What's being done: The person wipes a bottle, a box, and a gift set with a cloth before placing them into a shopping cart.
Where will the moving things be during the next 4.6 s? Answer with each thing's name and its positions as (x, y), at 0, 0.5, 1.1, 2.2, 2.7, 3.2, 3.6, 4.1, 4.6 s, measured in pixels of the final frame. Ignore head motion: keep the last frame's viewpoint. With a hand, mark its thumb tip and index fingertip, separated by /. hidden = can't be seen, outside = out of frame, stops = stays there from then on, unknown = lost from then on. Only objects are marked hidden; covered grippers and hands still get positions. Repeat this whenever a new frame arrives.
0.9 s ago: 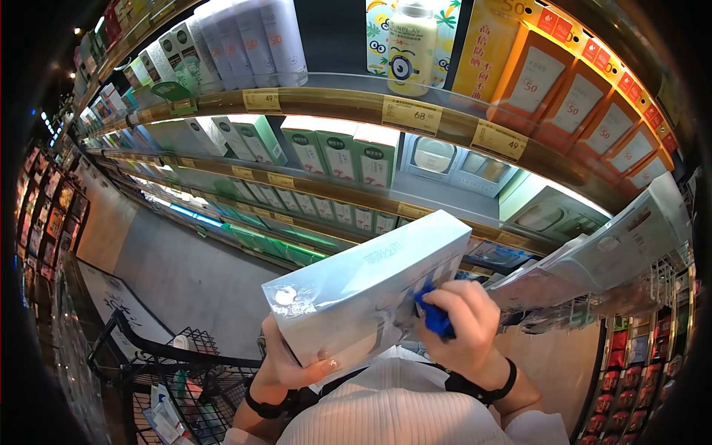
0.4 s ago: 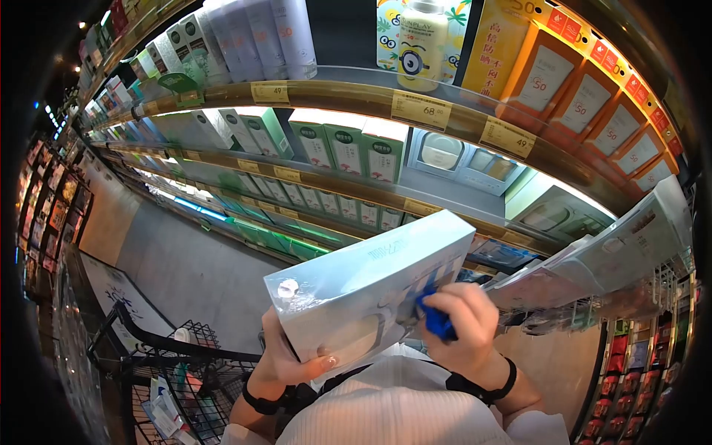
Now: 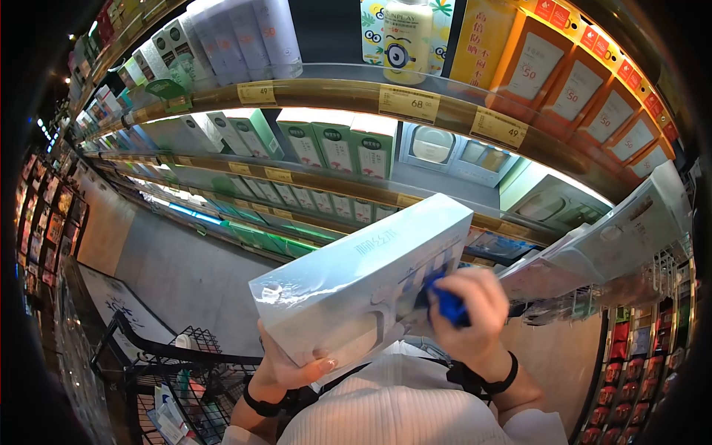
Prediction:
light blue gift set box: (359, 284) (350, 292) (334, 295) (330, 304) (327, 302) (327, 300) (328, 302) (332, 301) (336, 297)
blue cloth: (446, 299) (425, 308) (410, 332) (439, 304) (431, 304) (431, 302) (432, 304) (436, 298) (437, 297)
left hand: (324, 358)/(317, 308) (315, 360)/(308, 315) (290, 367)/(289, 316) (288, 385)/(290, 325) (285, 382)/(287, 324) (287, 381)/(287, 322) (289, 383)/(287, 321) (288, 379)/(287, 320) (289, 372)/(289, 312)
right hand: (431, 307)/(435, 289) (411, 316)/(409, 299) (399, 334)/(399, 318) (407, 311)/(450, 234) (403, 310)/(444, 228) (403, 306)/(445, 229) (401, 310)/(444, 230) (409, 305)/(447, 227) (410, 302)/(448, 226)

